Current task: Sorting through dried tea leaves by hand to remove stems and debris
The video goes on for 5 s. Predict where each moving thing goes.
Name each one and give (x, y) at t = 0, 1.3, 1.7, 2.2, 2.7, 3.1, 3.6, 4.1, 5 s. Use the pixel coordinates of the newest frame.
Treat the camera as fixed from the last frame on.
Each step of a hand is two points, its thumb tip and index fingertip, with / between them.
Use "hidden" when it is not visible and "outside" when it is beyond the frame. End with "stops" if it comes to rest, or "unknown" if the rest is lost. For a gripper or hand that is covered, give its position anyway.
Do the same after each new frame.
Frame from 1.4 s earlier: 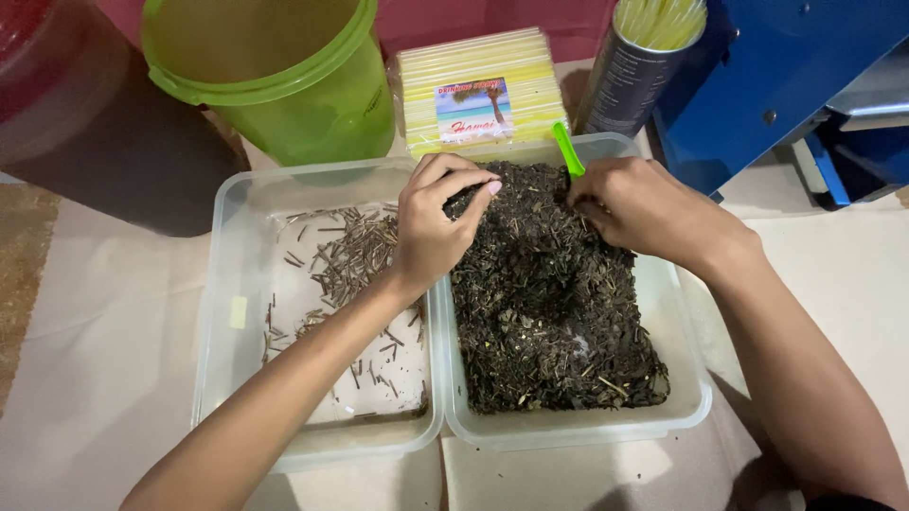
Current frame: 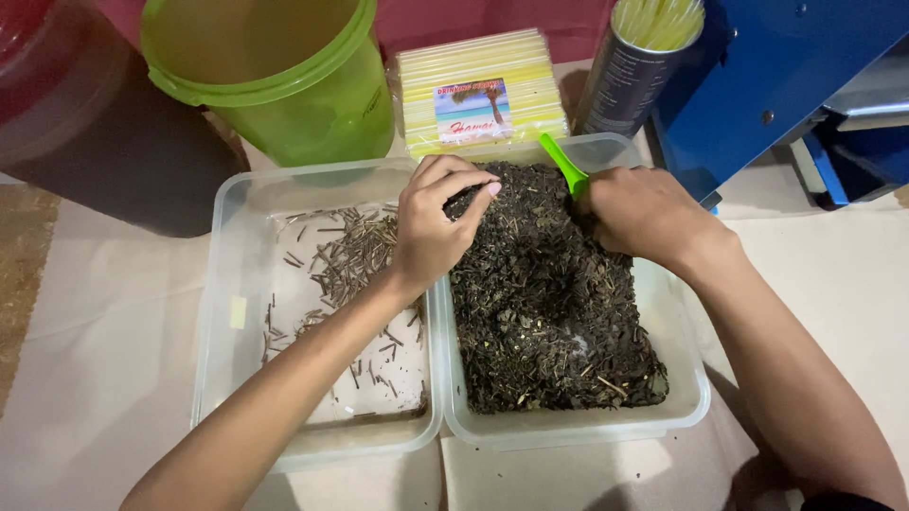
bunch of brown tea stems: (358, 248) (358, 248) (358, 248) (345, 276) (345, 252) (308, 225) (314, 246) (345, 255) (345, 255)
left hand: (493, 184)/(495, 182) (420, 240)/(425, 225) (345, 237)/(353, 223) (361, 320)/(347, 225) (367, 270)/(352, 256) (335, 236)/(332, 209) (304, 217)/(319, 200) (370, 225)/(374, 214) (477, 220)/(481, 214)
right hand: (602, 233)/(607, 220) (444, 223)/(431, 202) (382, 257)/(363, 244) (412, 294)/(356, 254) (386, 270)/(362, 250) (343, 234)/(325, 210) (362, 227)/(321, 206) (400, 183)/(379, 175) (525, 223)/(518, 219)

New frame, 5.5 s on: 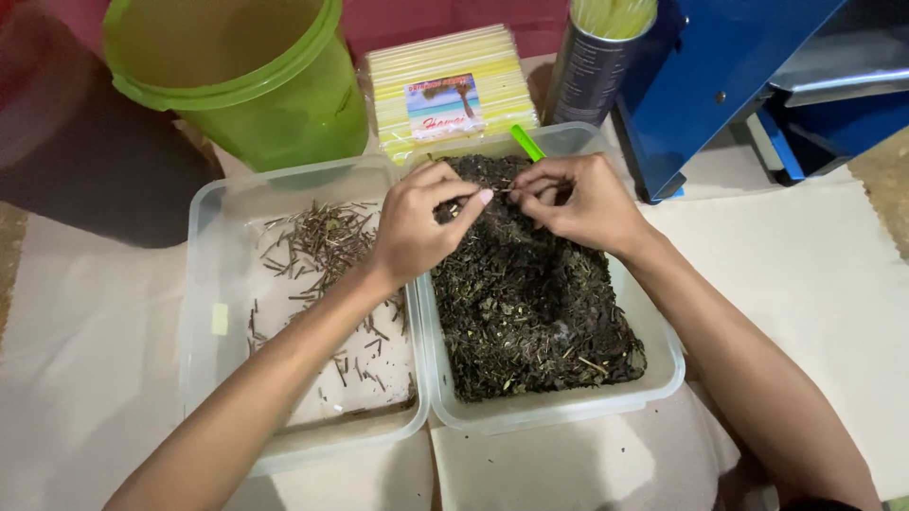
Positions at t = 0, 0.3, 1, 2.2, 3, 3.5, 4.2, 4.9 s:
small pinch of tea stems: (503, 190) (500, 197) (474, 195) (478, 197) (486, 206) (479, 195) (459, 181) (456, 174)
left hand: (484, 196)/(481, 194) (490, 207)/(494, 193) (477, 203)/(480, 204) (473, 205)/(480, 187) (478, 211)/(490, 201) (473, 203)/(481, 198) (459, 186)/(455, 175) (457, 181)/(461, 172)
right hand: (524, 204)/(511, 190) (518, 211)/(504, 197) (514, 196)/(497, 178) (507, 211)/(492, 193) (502, 209)/(493, 196) (502, 211)/(490, 196) (444, 279)/(453, 251) (500, 188)/(490, 175)

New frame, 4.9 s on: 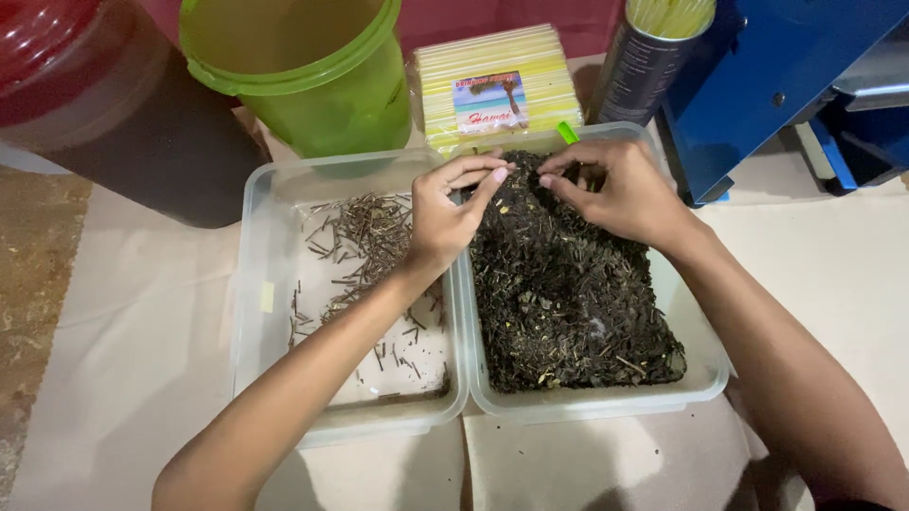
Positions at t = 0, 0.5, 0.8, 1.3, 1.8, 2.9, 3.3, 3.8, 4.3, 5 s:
green plastic spoon: (574, 141) (574, 141) (574, 141) (574, 141) (574, 141) (574, 141) (574, 141) (574, 141) (574, 141) (585, 164)
small pinch of tea stems: (507, 166) (507, 168) (510, 170) (513, 173) (510, 175) (530, 195) (532, 196) (521, 180) (422, 200) hidden
left hand: (507, 173)/(512, 165) (503, 175)/(509, 164) (509, 179)/(514, 169) (513, 179)/(514, 169) (511, 182)/(514, 170) (526, 197)/(533, 193) (526, 195)/(530, 191) (511, 187)/(509, 180) (423, 206)/(416, 190) (510, 235)/(503, 200)
right hand: (549, 182)/(539, 169) (544, 192)/(537, 183) (548, 215)/(532, 196) (535, 249)/(519, 237) (536, 235)/(530, 228) (547, 205)/(542, 197) (549, 208)/(550, 192) (530, 198)/(510, 171) (431, 217)/(413, 188) (578, 169)/(585, 146)

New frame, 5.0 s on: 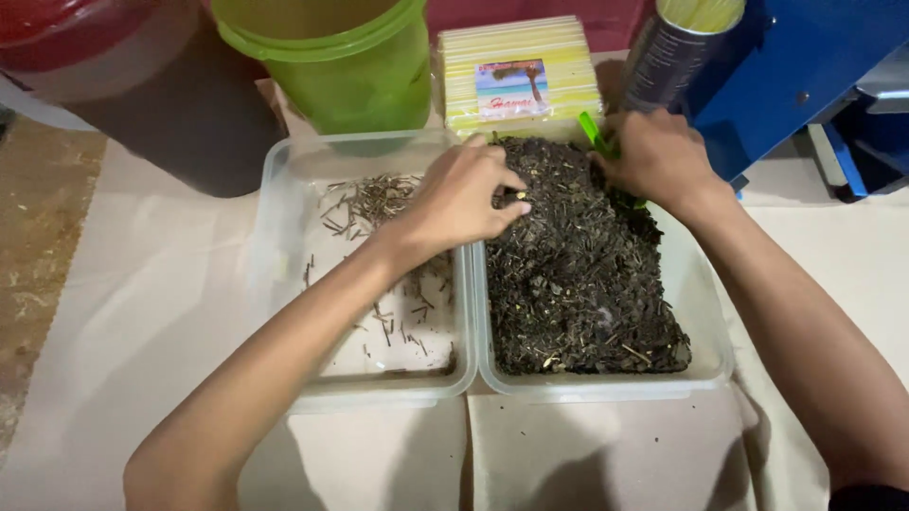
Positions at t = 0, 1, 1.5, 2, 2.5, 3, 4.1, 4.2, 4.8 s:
green plastic spoon: (605, 150) (638, 199) (615, 177) (608, 156) (570, 108) (629, 177) (629, 140) stops
left hand: (525, 218)/(519, 184) (568, 197)/(570, 194) (544, 214)/(514, 219) (538, 204)/(528, 210) (516, 150)/(507, 167) (513, 150)/(508, 170) (541, 184)/(549, 176) (544, 188)/(551, 172) (533, 182)/(536, 178)
right hand: (595, 158)/(602, 136) (629, 188)/(629, 171) (597, 185)/(605, 158) (590, 161)/(598, 123) (554, 114)/(564, 60) (622, 164)/(630, 135) (562, 182)/(552, 173) (562, 187)/(553, 173) (600, 209)/(602, 206)

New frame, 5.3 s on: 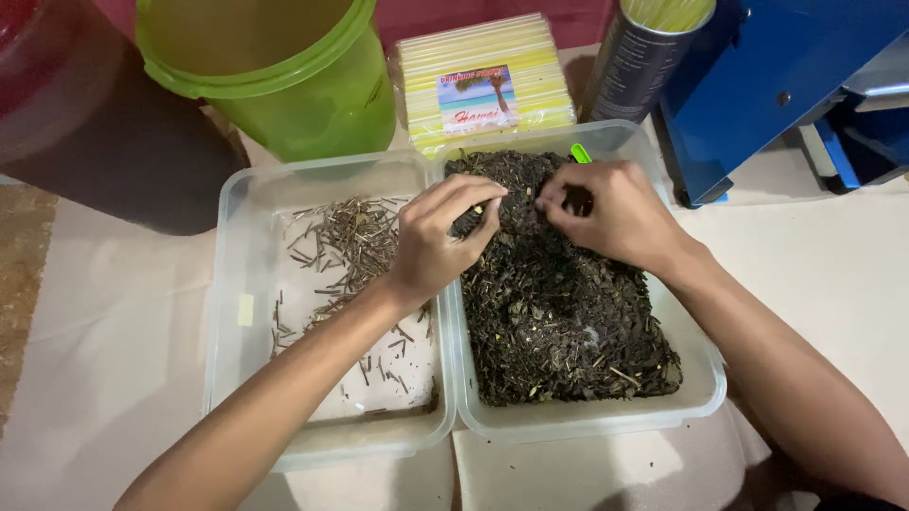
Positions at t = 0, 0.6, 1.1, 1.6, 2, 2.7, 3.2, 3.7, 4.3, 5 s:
small pinch of tea stems: (504, 194) (505, 195) (507, 199) (508, 200) (508, 199) (513, 201) (510, 202) (534, 183) (398, 227) hidden
left hand: (493, 202)/(503, 201) (495, 204)/(512, 196) (498, 202)/(510, 194) (499, 204)/(509, 197) (500, 203)/(510, 195) (503, 208)/(512, 200) (508, 208)/(513, 191) (534, 188)/(529, 167) (389, 243)/(380, 222) (435, 252)/(432, 220)
right hand: (544, 210)/(542, 197) (580, 177)/(559, 159) (601, 210)/(604, 184) (595, 217)/(606, 200) (570, 216)/(573, 195) (566, 210)/(567, 197) (567, 204)/(552, 196) (547, 197)/(542, 174) (392, 237)/(371, 214) (495, 175)/(507, 162)

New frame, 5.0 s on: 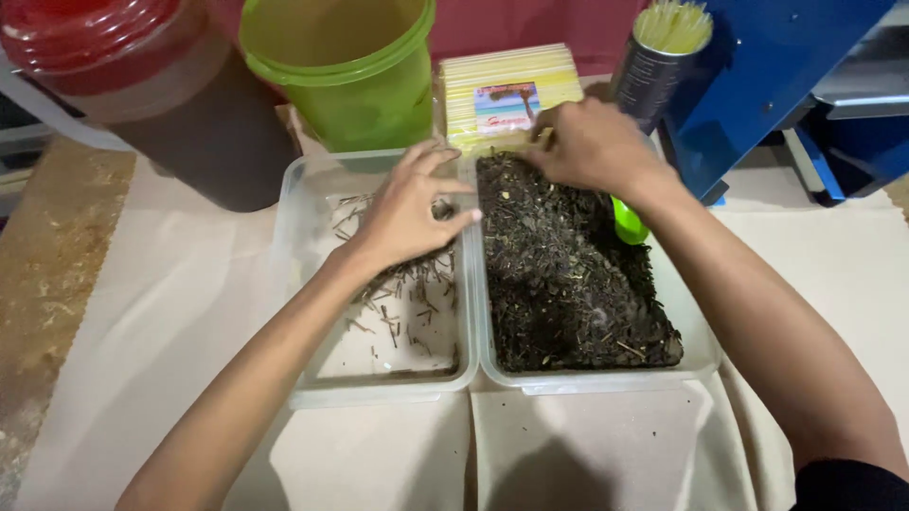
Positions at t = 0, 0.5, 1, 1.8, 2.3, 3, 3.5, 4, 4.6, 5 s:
green plastic spoon: (623, 210) (614, 211) (638, 203) (600, 174) (598, 139) (540, 126) (543, 137) (590, 144) (620, 178) (630, 204)
left hand: (471, 222)/(470, 196) (513, 217)/(513, 207) (534, 197)/(534, 194) (532, 216)/(535, 204) (523, 196)/(524, 182) (512, 183)/(516, 170) (507, 177)/(516, 171) (520, 188)/(522, 176) stops
right hand: (524, 164)/(534, 157) (617, 190)/(607, 159) (619, 172)/(630, 161) (590, 167)/(587, 157) (592, 131)/(595, 115) (556, 130)/(541, 112) (587, 148)/(566, 150) (597, 144)/(595, 134) (607, 157)/(604, 109) (571, 167)/(558, 163)

